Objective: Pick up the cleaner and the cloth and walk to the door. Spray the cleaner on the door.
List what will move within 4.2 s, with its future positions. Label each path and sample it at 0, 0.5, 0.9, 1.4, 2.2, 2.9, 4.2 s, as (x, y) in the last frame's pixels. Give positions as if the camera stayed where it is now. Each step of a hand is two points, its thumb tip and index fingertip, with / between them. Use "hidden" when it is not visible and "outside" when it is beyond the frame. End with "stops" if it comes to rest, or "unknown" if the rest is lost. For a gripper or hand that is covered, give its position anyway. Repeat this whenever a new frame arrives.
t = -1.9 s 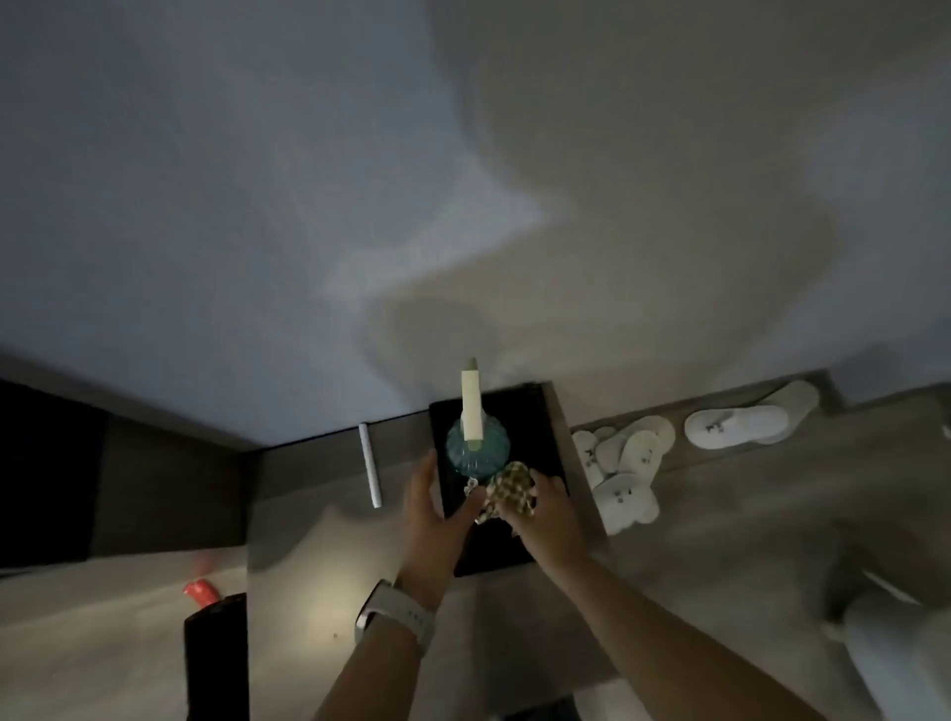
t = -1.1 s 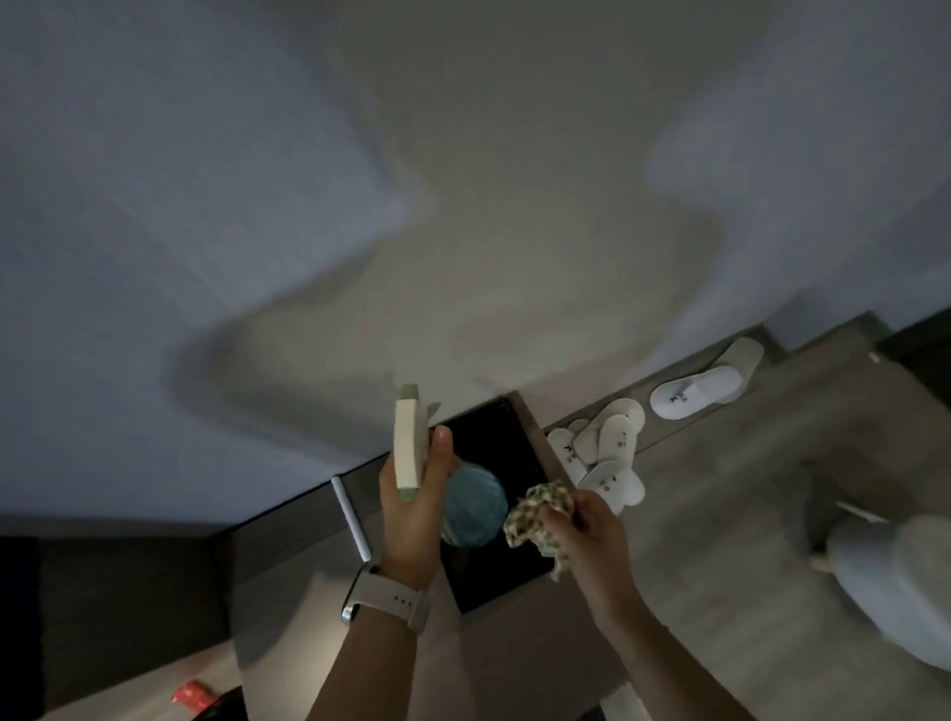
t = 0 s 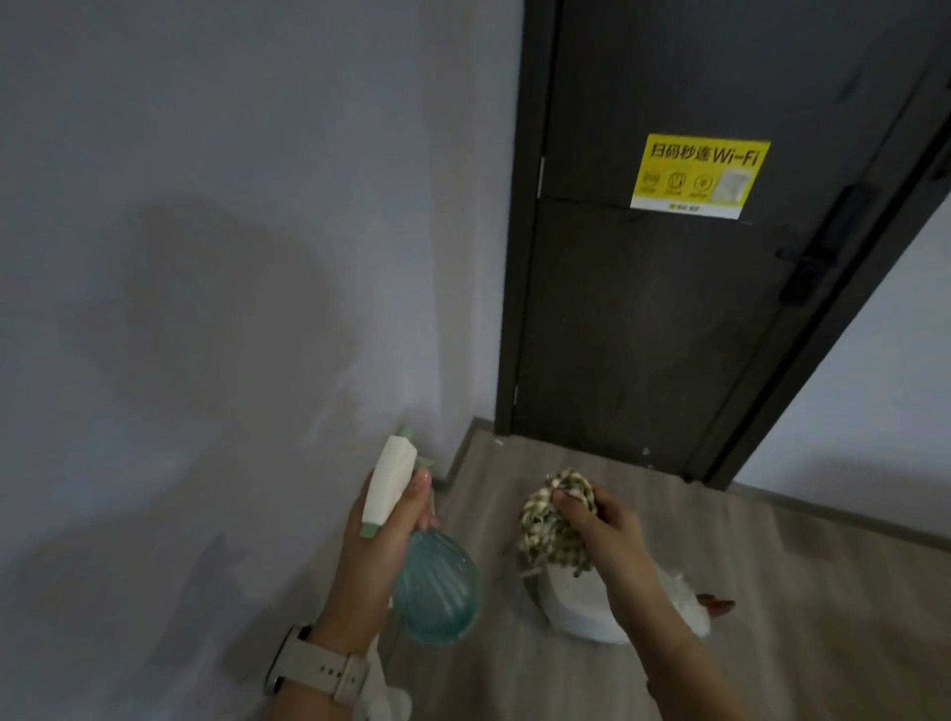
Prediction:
blue spray bottle with white trigger: (426, 557) (503, 310) (518, 193) (598, 32) outside outside (611, 82)
checkered cloth: (554, 522) (582, 305) (606, 164) outside outside outside (713, 10)
left hand: (434, 473)/(422, 507) (519, 256)/(518, 264) (541, 154)/(545, 147) outside outside outside (639, 14)/(640, 29)
right hand: (556, 499)/(558, 490) (583, 291)/(582, 288) (610, 149)/(610, 145) outside outside outside (723, 4)/outside

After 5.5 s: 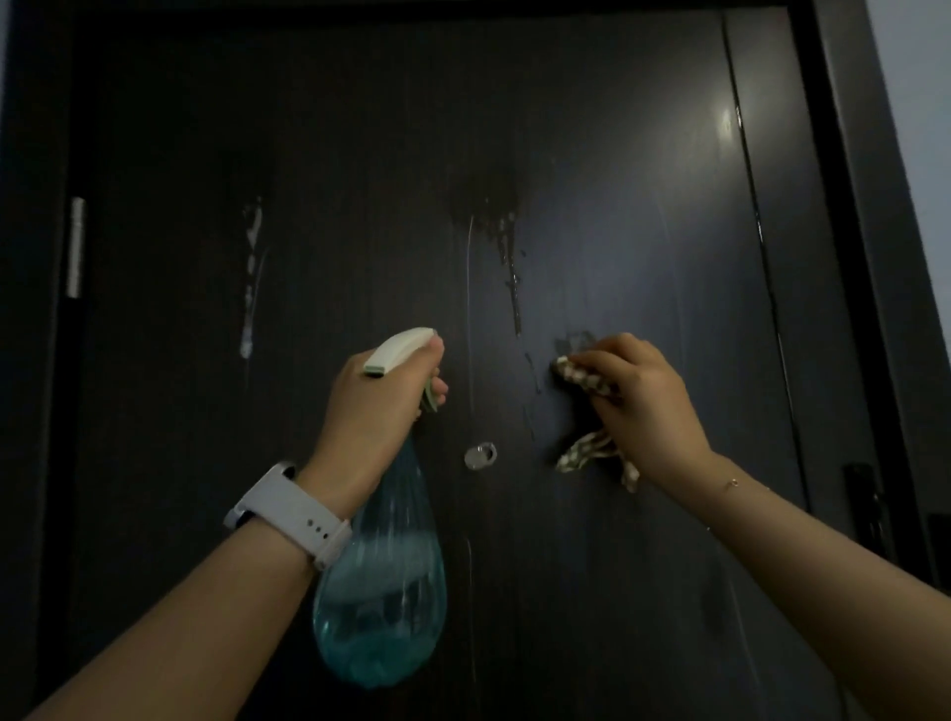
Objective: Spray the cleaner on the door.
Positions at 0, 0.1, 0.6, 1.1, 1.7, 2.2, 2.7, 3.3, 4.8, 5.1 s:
blue spray bottle with white trigger: (386, 535) (378, 608) outside (591, 533) (638, 372) (664, 542) outside outside outside hidden
checkered cloth: (594, 416) (598, 445) (593, 535) (802, 363) (790, 358) (797, 432) (800, 500) outside outside outside
left hand: (435, 332)/(444, 369) (431, 398)/(443, 439) (431, 574)/(440, 617) (613, 348)/(627, 384) (664, 204)/(670, 242) (685, 366)/(695, 394) (711, 560)/(727, 601) outside outside outside
right hand: (597, 394)/(577, 364) (599, 420)/(578, 384) (594, 509)/(572, 474) (800, 335)/(788, 305) (788, 346)/(782, 313) (793, 411)/(785, 377) (787, 471)/(781, 443) outside/(629, 692) outside outside

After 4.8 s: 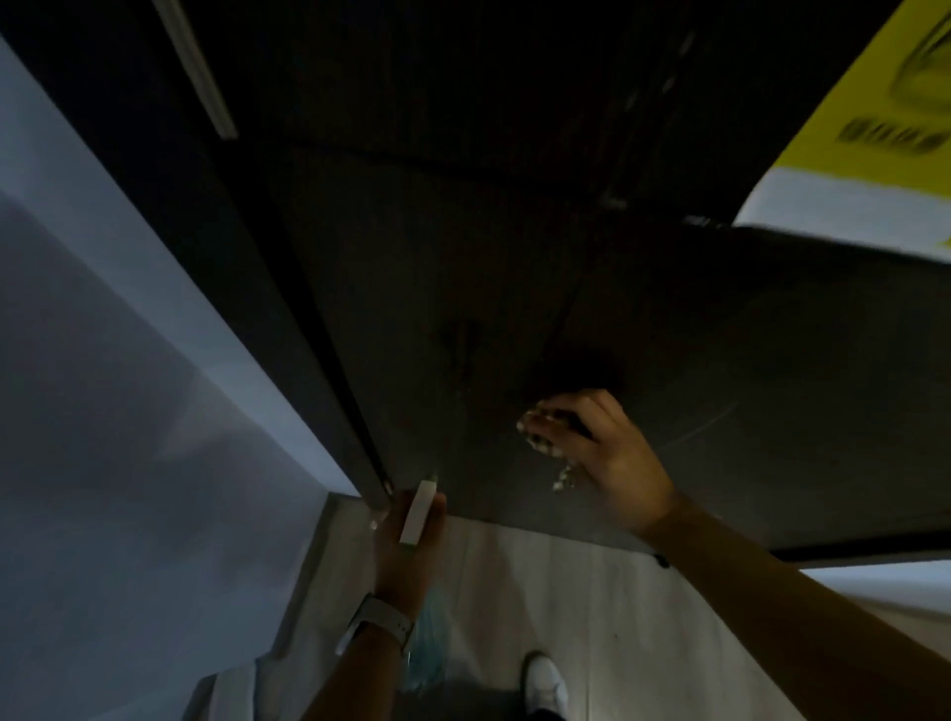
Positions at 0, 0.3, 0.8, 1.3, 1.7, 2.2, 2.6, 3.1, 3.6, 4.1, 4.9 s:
blue spray bottle with white trigger: (425, 610) (413, 626) (501, 699) outside outside (814, 662) (749, 652) outside outside outside outside
checkered cloth: (551, 442) (538, 447) (685, 462) (918, 409) (920, 407) (903, 427) (889, 440) outside outside outside outside
left hand: (438, 502)/(442, 520) (425, 529)/(433, 549) (496, 530)/(494, 537) (731, 459)/(724, 461) (701, 477)/(694, 498) (659, 524)/(674, 528) (641, 537)/(651, 542) outside outside (904, 571)/(932, 576) (805, 628)/(823, 613)
right hand: (550, 436)/(525, 412) (533, 438)/(527, 414) (693, 455)/(680, 412) (944, 389)/(925, 359) (911, 388)/(938, 357) (896, 413)/(923, 387) (876, 426)/(901, 401) outside outside outside outside

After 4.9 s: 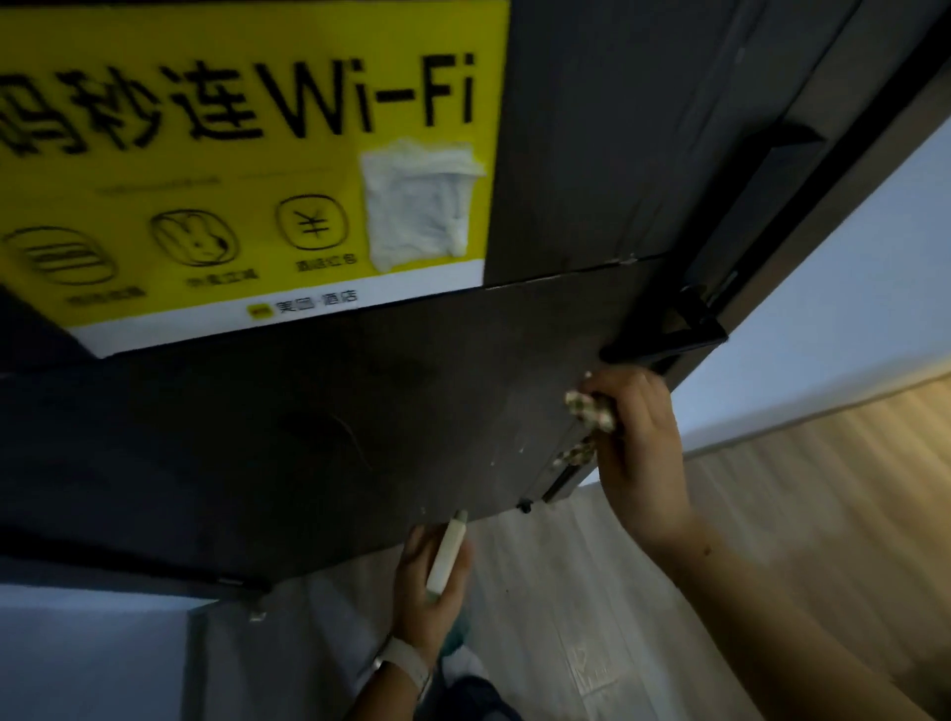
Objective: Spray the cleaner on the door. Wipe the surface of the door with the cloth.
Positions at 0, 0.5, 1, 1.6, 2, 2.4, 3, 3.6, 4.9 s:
blue spray bottle with white trigger: (450, 602) outside outside (159, 659) (104, 688) (104, 688) hidden hidden hidden
checkered cloth: (587, 422) (242, 647) (214, 672) (259, 645) (244, 648) (50, 675) hidden hidden hidden
left hand: (466, 550)/(462, 536) (177, 714)/(153, 717) outside/(135, 717) (189, 633)/(187, 634) (159, 667)/(154, 657) outside unknown
right hand: (589, 401)/(579, 387) (256, 619)/(223, 616) (210, 645)/(204, 641) (251, 622)/(251, 617) (250, 616)/(234, 620) (28, 657)/(60, 614) unknown

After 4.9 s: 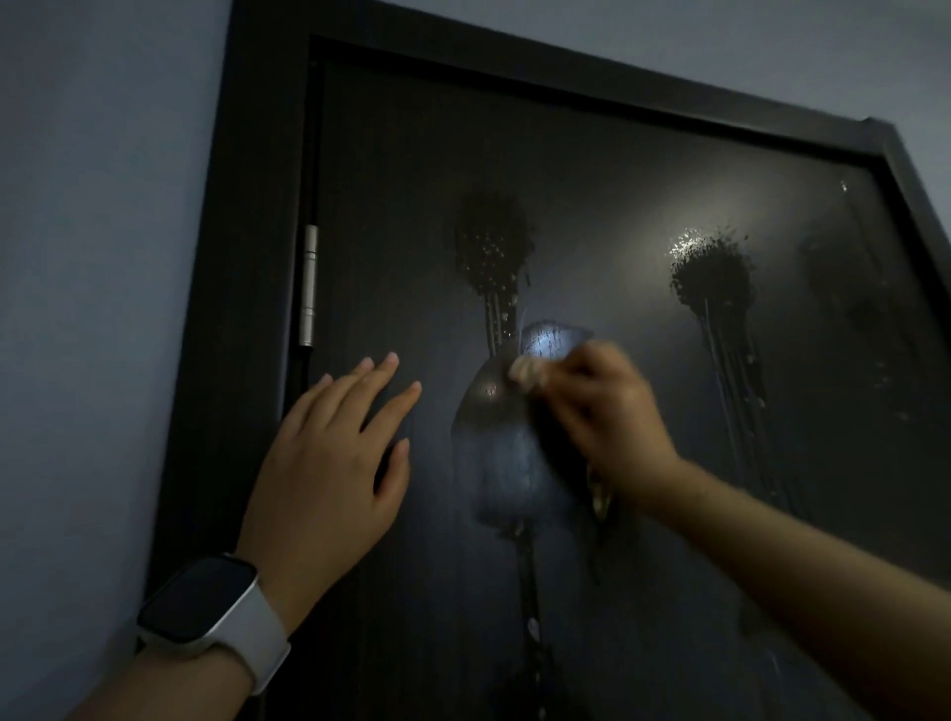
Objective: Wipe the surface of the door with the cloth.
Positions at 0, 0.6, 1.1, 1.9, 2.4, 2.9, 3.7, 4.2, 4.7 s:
checkered cloth: (547, 392) (543, 306) (515, 277) (463, 235) (391, 182) (402, 141) (412, 94) (335, 186) (344, 145)
left hand: (401, 444)/(407, 387) (401, 445)/(408, 388) (387, 375)/(391, 315) (319, 236)/(291, 168) (317, 238)/(279, 173) (318, 242)/(278, 177) (319, 242)/(281, 180) (290, 226)/(273, 182) (288, 226)/(272, 176)
right hand: (540, 385)/(542, 389) (540, 285)/(545, 305) (501, 262)/(500, 283) (453, 224)/(449, 220) (392, 170)/(395, 171) (410, 143)/(409, 147) (420, 73)/(422, 93) (329, 176)/(322, 169) (339, 129)/(335, 125)

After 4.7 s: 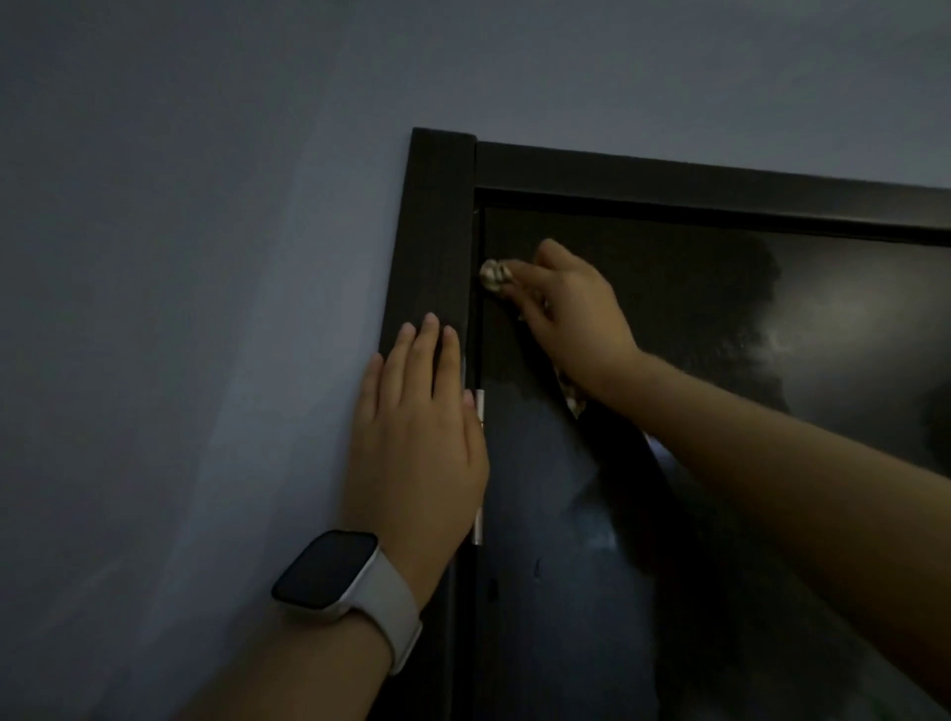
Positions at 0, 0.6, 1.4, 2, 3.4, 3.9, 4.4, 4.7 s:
checkered cloth: (508, 291) (521, 409) (535, 638) (595, 656) outside outside outside outside
left hand: (459, 392)/(441, 334) (459, 459)/(436, 392) (453, 654)/(430, 546) (450, 654)/(430, 550) outside outside outside outside
right hand: (507, 279)/(499, 272) (522, 399)/(514, 386) (544, 639)/(516, 586) (612, 656)/(587, 617) outside outside unknown

